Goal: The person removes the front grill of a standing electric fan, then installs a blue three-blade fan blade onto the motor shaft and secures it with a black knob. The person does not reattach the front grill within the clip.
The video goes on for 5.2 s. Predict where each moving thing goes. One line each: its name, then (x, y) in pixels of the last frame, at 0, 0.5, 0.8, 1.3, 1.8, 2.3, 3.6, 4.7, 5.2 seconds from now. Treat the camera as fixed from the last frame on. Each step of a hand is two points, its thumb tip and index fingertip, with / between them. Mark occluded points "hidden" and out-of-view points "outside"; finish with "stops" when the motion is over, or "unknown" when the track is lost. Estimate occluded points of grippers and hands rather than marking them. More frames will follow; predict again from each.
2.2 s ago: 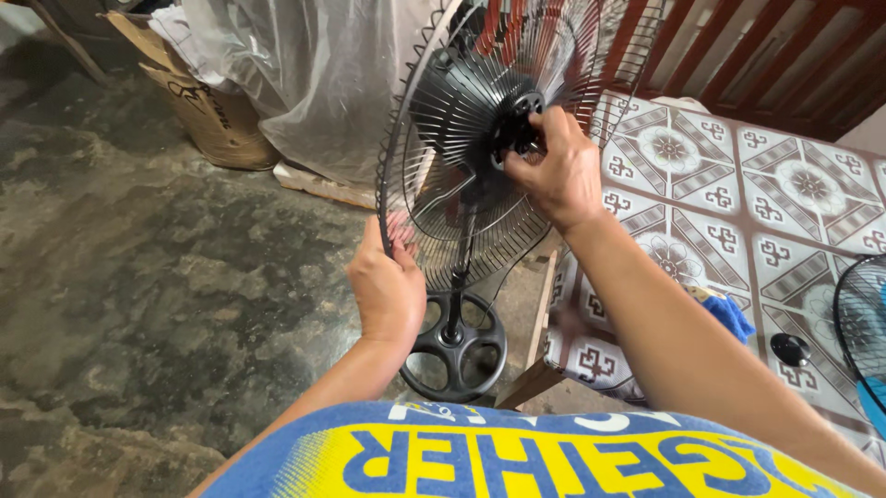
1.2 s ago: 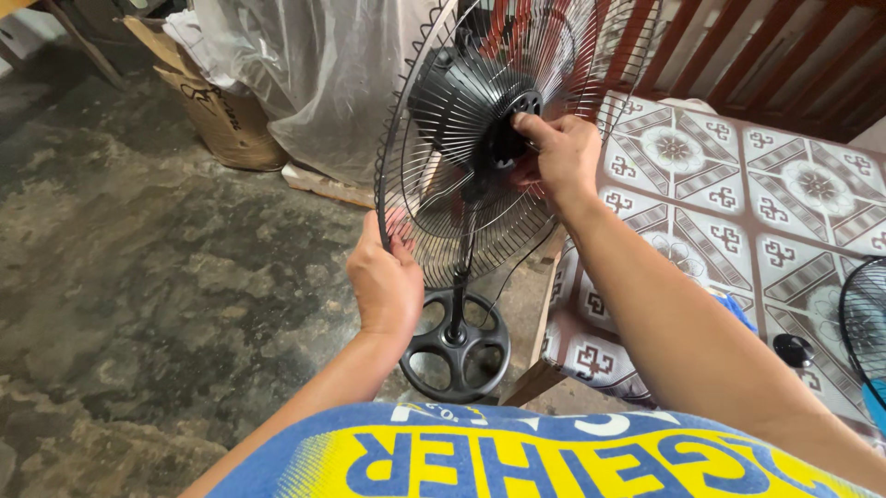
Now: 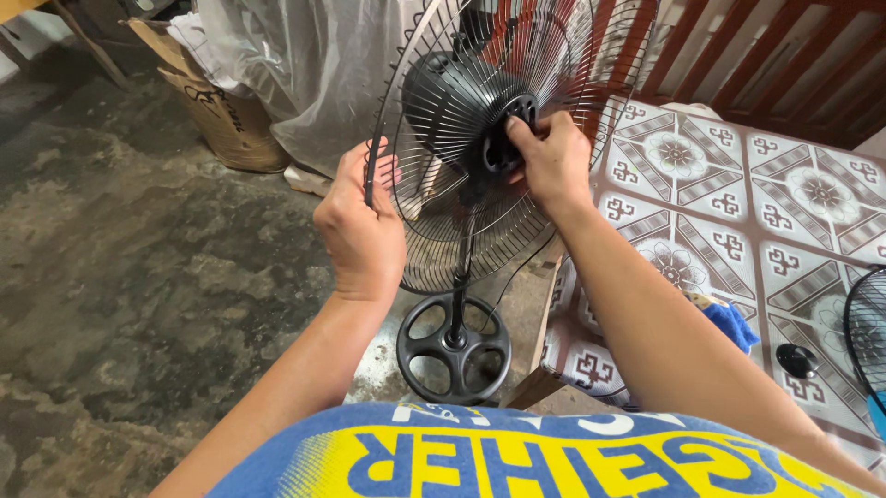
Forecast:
black plastic grill lock nut: (514, 141) (509, 147) (509, 147) (508, 148) (506, 139) (505, 142) (494, 146) (500, 136) (501, 137)
left hand: (376, 174)/(382, 144) (452, 196)/(468, 140) (440, 196)/(458, 141) (435, 184)/(454, 136) (446, 159)/(443, 129) (356, 152)/(387, 108) (323, 163)/(324, 92) (335, 164)/(331, 83) (333, 159)/(328, 83)
right hand: (514, 121)/(534, 131) (508, 124)/(531, 138) (504, 124)/(525, 142) (506, 123)/(522, 145) (500, 127)/(536, 141) (499, 128)/(527, 140) (492, 125)/(516, 149) (491, 124)/(516, 145) (491, 127)/(517, 141)

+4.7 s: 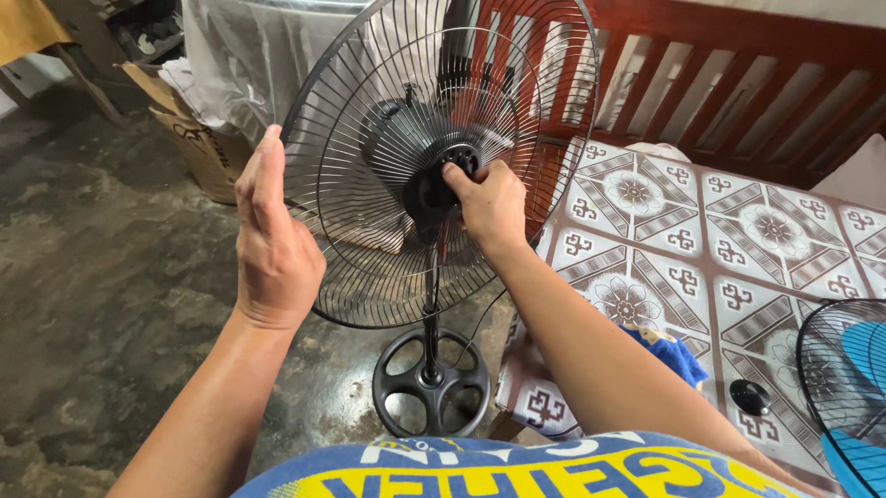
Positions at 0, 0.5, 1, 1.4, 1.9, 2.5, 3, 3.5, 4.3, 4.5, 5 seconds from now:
blue three-blade fan blade: (858, 390) (858, 390) (858, 390) (858, 390) (858, 390) (858, 390) outside outside outside outside outside
black wire front grill with center badge: (858, 385) (858, 385) (858, 385) (858, 385) (858, 385) (858, 385) outside outside outside outside outside
black standing fan with rear grill: (446, 177) (448, 174) (446, 173) (443, 172) (437, 158) (428, 163) stops
left hand: (283, 208)/(269, 139) (282, 203)/(267, 138) (335, 200)/(332, 142) (429, 209)/(444, 156) (506, 214)/(512, 189) (839, 414)/(882, 406) outside outside outside (883, 421)/(868, 411) (846, 329)/(843, 324)
right hand: (447, 168)/(475, 186) (447, 171)/(476, 183) (450, 171)/(477, 178) (478, 168)/(486, 186) (790, 331)/(784, 337) outside outside outside outside outside outside

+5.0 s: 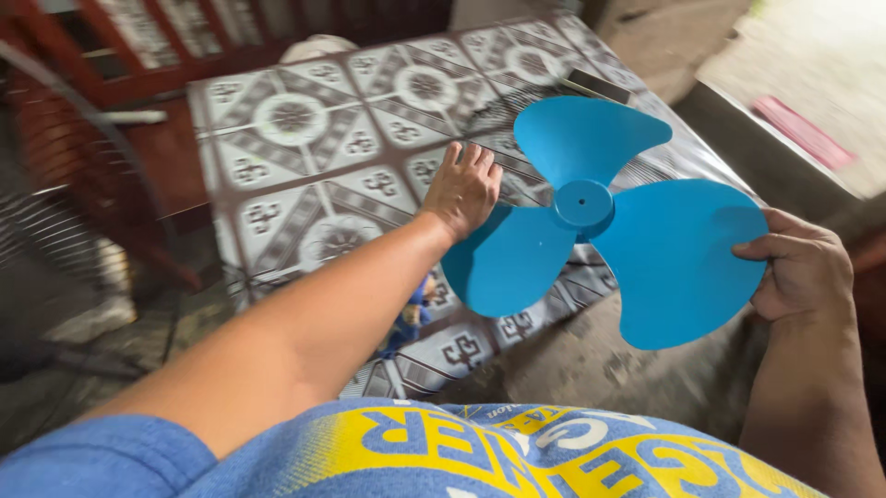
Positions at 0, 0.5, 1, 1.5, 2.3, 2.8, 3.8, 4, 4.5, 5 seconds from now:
blue three-blade fan blade: (583, 206) (348, 168) (179, 246) (108, 309) outside outside (104, 364) (148, 343) (37, 379) outside
black wire front grill with center badge: (554, 173) (278, 492) stops
left hand: (488, 183)/(486, 177) (301, 210)/(287, 177) (172, 312)/(16, 285) (77, 413)/outside outside outside outside outside outside outside
right hand: (743, 245)/(732, 214) (500, 153)/(478, 124) (340, 171)/(305, 139) (265, 215)/(233, 181) (113, 279)/(99, 247) outside (86, 423)/(129, 344) (95, 430)/(134, 351) outside/(15, 386) outside

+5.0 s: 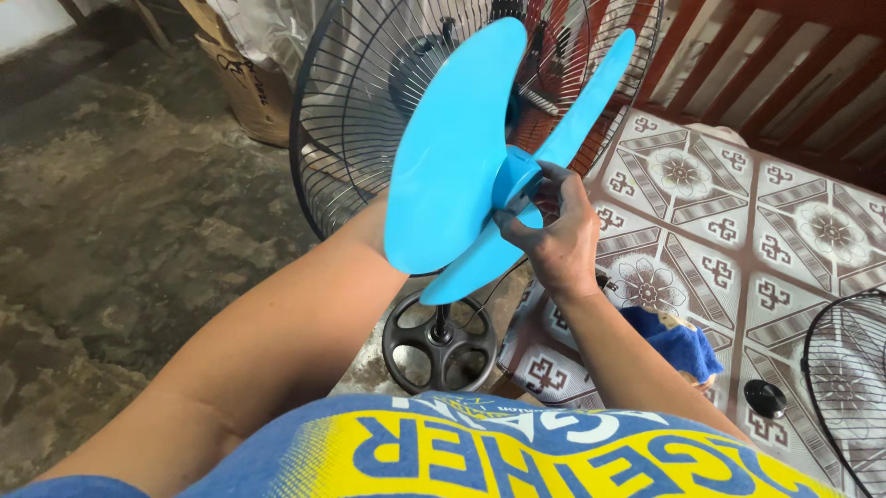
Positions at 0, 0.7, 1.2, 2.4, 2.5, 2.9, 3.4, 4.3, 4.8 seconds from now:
blue three-blade fan blade: (512, 180) (514, 180) (518, 181) (515, 164) (515, 164) (520, 165) (527, 167) (531, 190) (532, 186)
left hand: (495, 139)/(495, 156) (491, 131)/(495, 149) (488, 116)/(495, 135) (467, 107)/(480, 125) (466, 107)/(479, 125) (463, 106)/(478, 124) (470, 118)/(486, 140) (501, 160)/(505, 162) (499, 161)/(499, 162)
right hand: (498, 219)/(539, 169) (496, 216)/(538, 166) (498, 214)/(541, 164) (506, 202)/(536, 142) (506, 203)/(535, 142) (514, 205)/(541, 138) (517, 210)/(554, 153) (521, 229)/(563, 175) (521, 228)/(565, 174)

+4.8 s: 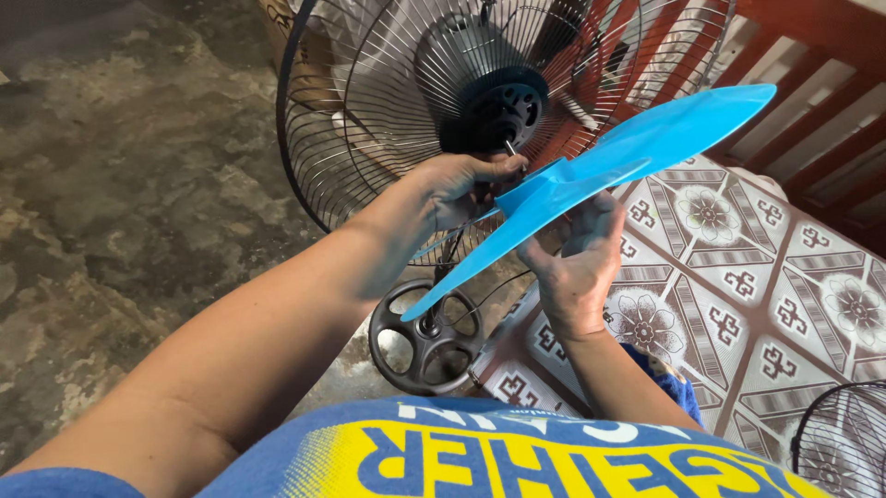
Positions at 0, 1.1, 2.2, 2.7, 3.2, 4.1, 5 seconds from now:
blue three-blade fan blade: (540, 194) (537, 182) (531, 171) (531, 186) (536, 198) (529, 205) (521, 216)
left hand: (517, 162)/(518, 163) (502, 144)/(513, 151) (447, 172)/(455, 168) (556, 154)/(589, 107) (545, 177)/(557, 147) (527, 196)/(531, 192) (623, 225)/(617, 203)
right hand: (518, 234)/(579, 189) (509, 217)/(574, 183) (497, 199)/(565, 168) (496, 205)/(554, 182) (499, 214)/(554, 183) (500, 233)/(510, 216) (522, 244)/(527, 225)

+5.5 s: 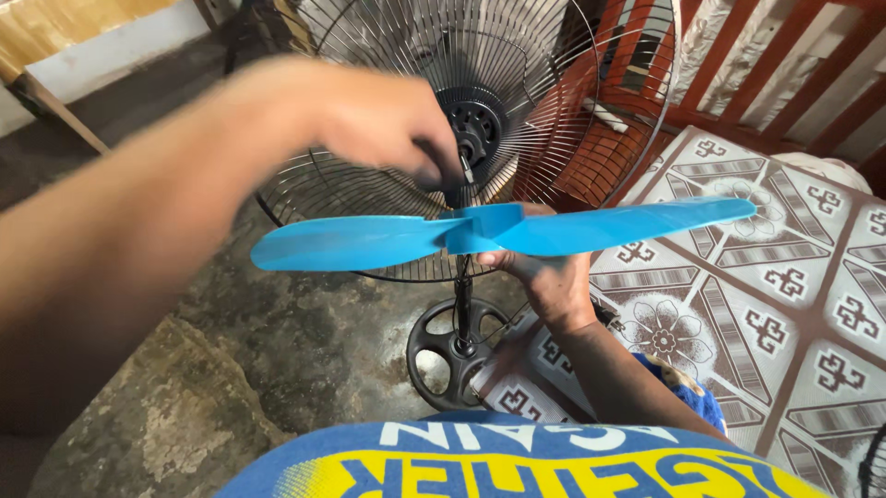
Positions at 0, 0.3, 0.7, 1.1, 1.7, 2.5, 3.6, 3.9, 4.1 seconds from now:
blue three-blade fan blade: (485, 230) (490, 237) (486, 243) (485, 239) (487, 232) (504, 232) (525, 252) (528, 254) (525, 262)
left hand: (432, 183)/(461, 179) (459, 214)/(485, 208) (463, 218)/(479, 209) (480, 216)/(475, 210) (470, 212)/(473, 213) (477, 179)/(475, 196) (475, 289)/(508, 253) (485, 293)/(529, 236) (491, 285)/(528, 240)
right hand: (478, 259)/(493, 220) (501, 251)/(511, 210) (505, 255)/(511, 217) (487, 267)/(508, 219) (493, 262)/(509, 215) (523, 248)/(534, 203) (549, 314)/(563, 232) (548, 321)/(563, 235) (542, 323)/(553, 237)

